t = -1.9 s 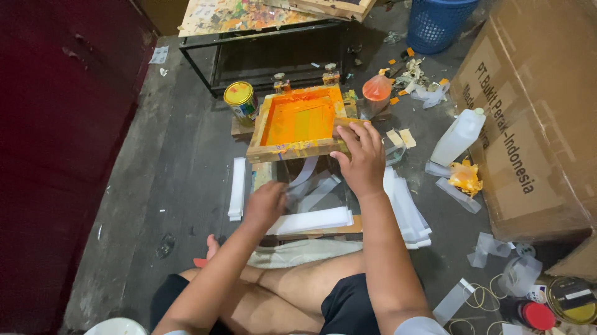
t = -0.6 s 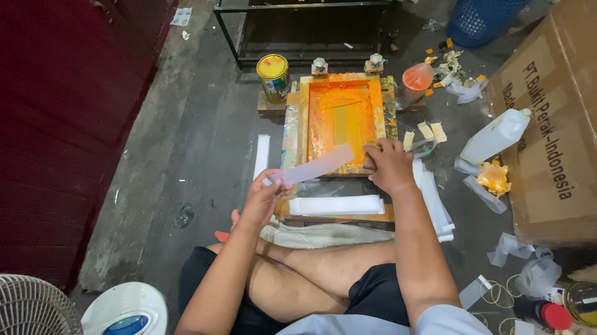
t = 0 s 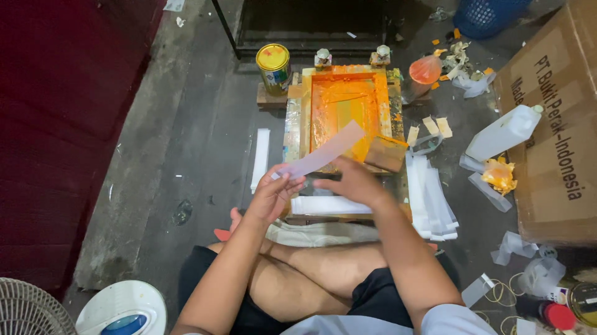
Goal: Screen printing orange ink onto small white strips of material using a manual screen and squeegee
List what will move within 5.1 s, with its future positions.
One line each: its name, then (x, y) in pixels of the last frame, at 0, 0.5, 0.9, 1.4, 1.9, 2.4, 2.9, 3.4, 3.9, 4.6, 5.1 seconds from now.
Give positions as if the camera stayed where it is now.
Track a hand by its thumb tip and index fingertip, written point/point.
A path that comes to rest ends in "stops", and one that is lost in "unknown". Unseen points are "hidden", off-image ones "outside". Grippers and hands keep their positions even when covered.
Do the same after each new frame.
translucent white strip: (322, 154) (329, 153) (329, 149) (328, 150) (327, 152) (326, 151) (313, 163) (295, 190) (253, 163) stops
left hand: (288, 175)/(290, 166) (293, 171)/(302, 166) (290, 170)/(298, 171) (289, 169)/(296, 173) (291, 170)/(297, 172) (288, 170)/(290, 168) (279, 182)/(276, 178) (257, 209)/(260, 196) (238, 185)/(239, 179) (247, 190)/(250, 183) (251, 188)/(251, 180)
right hand: (312, 184)/(322, 162) (310, 155)/(306, 158) (331, 143)/(328, 141) (354, 133)/(350, 136) (359, 131)/(355, 128) (362, 132)/(360, 128) (354, 146)/(352, 141) (332, 175)/(332, 164) (273, 143)/(273, 143) (261, 128)/(251, 129) (261, 134)/(253, 134)

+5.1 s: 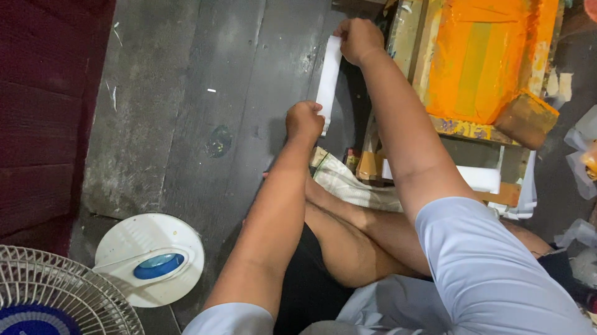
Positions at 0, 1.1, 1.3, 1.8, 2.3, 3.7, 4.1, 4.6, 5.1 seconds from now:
translucent white strip: (328, 82) (329, 81) (329, 81) (331, 81) (346, 72) (356, 93) stops
left hand: (321, 118)/(320, 107) (349, 127)/(337, 107) (351, 130)/(336, 115) (352, 128)/(336, 116) (359, 95)/(347, 67) (424, 200)/(427, 170) (425, 195)/(425, 170) (422, 193)/(423, 166) (425, 195)/(422, 166)
right hand: (348, 42)/(335, 39) (331, 57)/(326, 36) (331, 58)/(327, 40) (332, 56)/(329, 34) (372, 89)/(366, 64) (485, 198)/(496, 169) (487, 195)/(496, 171) (491, 200)/(499, 178) (505, 206)/(518, 183)

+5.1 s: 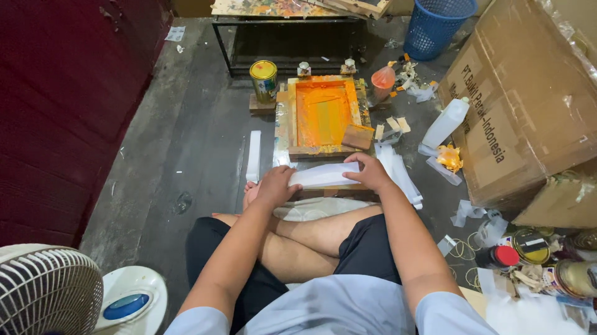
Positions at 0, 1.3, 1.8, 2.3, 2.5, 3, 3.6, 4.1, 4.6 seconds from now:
translucent white strip: (324, 172) (314, 159) (345, 168) (330, 131) (334, 133) (339, 140) (336, 139) (331, 134) (329, 134)
left hand: (300, 185)/(296, 170) (282, 185)/(281, 184) (301, 176)/(304, 173) (296, 137)/(293, 137) (305, 135)/(302, 134) (313, 144)/(307, 146) (304, 144)/(300, 146) (301, 141)/(298, 142) (298, 138)/(297, 138)
right hand: (343, 176)/(344, 162) (339, 166)/(341, 159) (396, 172)/(399, 165) (366, 125)/(368, 120) (370, 126)/(369, 124) (324, 139)/(326, 139) (341, 133)/(342, 134) (363, 122)/(363, 121) (363, 124)/(364, 122)

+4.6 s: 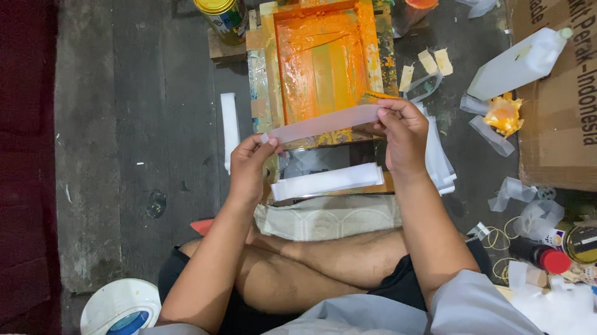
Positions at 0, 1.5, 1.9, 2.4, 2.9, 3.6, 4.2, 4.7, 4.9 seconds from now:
wooden squeegee: (381, 100) (381, 100) (381, 100) (381, 100) (381, 100) (381, 100) (381, 100) (372, 115) (371, 114)
translucent white strip: (325, 123) (326, 125) (343, 131) (344, 139) (342, 131) (334, 131) (339, 140) (265, 225) (252, 251)
left hand: (277, 140)/(275, 139) (279, 144)/(274, 133) (291, 150)/(287, 140) (303, 156)/(298, 149) (298, 152)/(292, 146) (292, 150)/(285, 145) (303, 165)/(299, 149) (270, 203)/(278, 179) (266, 209)/(274, 184)
right hand: (380, 111)/(381, 102) (375, 115)/(385, 97) (333, 140)/(338, 120) (313, 146)/(316, 142) (343, 124)/(342, 118) (373, 107)/(367, 101) (390, 105)/(377, 100) (351, 147)/(350, 109) (352, 152)/(351, 109)

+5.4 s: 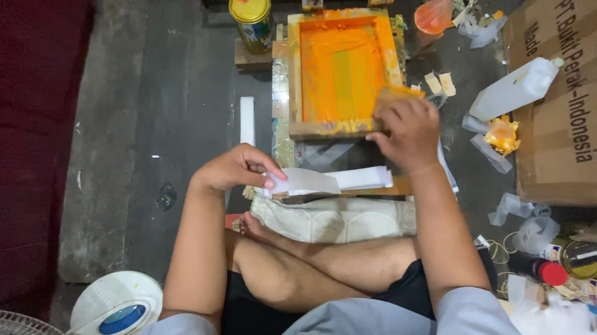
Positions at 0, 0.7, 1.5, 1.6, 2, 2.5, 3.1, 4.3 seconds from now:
wooden printing screen with orange ink: (345, 72) (347, 35) (345, 37) (345, 37) (345, 38) (345, 41) (345, 48) (342, 75)
wooden squeegee: (396, 100) (418, 35) (418, 38) (419, 39) (417, 39) (415, 42) (412, 55) (385, 112)
translucent white strip: (306, 181) (332, 115) (340, 113) (341, 113) (341, 147) stops
left hand: (273, 190)/(283, 173) (330, 146)/(324, 122) (351, 169)/(346, 136) (348, 165)/(343, 136) (348, 169)/(342, 143) (350, 173)/(342, 145) (315, 128)/(281, 101) (312, 140)/(289, 107)
right hand: (366, 137)/(377, 116) (383, 69)/(394, 57) (382, 74)/(393, 60) (380, 74)/(393, 63) (381, 74)/(393, 61) (379, 77)/(390, 64) (378, 88)/(391, 72) (369, 144)/(370, 100)

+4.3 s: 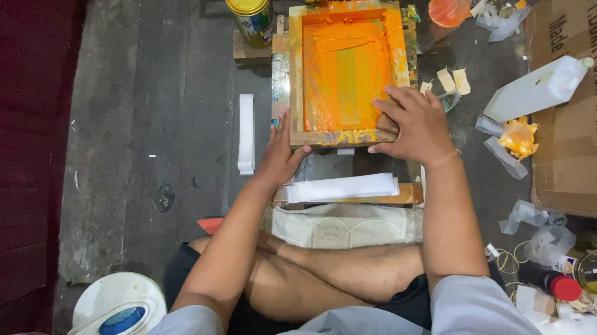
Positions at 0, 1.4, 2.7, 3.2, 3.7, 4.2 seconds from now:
wooden squeegee: (394, 118) (383, 101) (347, 92) (337, 71) (343, 130) (335, 57)
right hand: (375, 152)/(377, 104) (370, 110)/(370, 108) (351, 92)/(336, 83) (337, 75)/(323, 55) (348, 136)/(346, 136) (337, 59)/(334, 59)

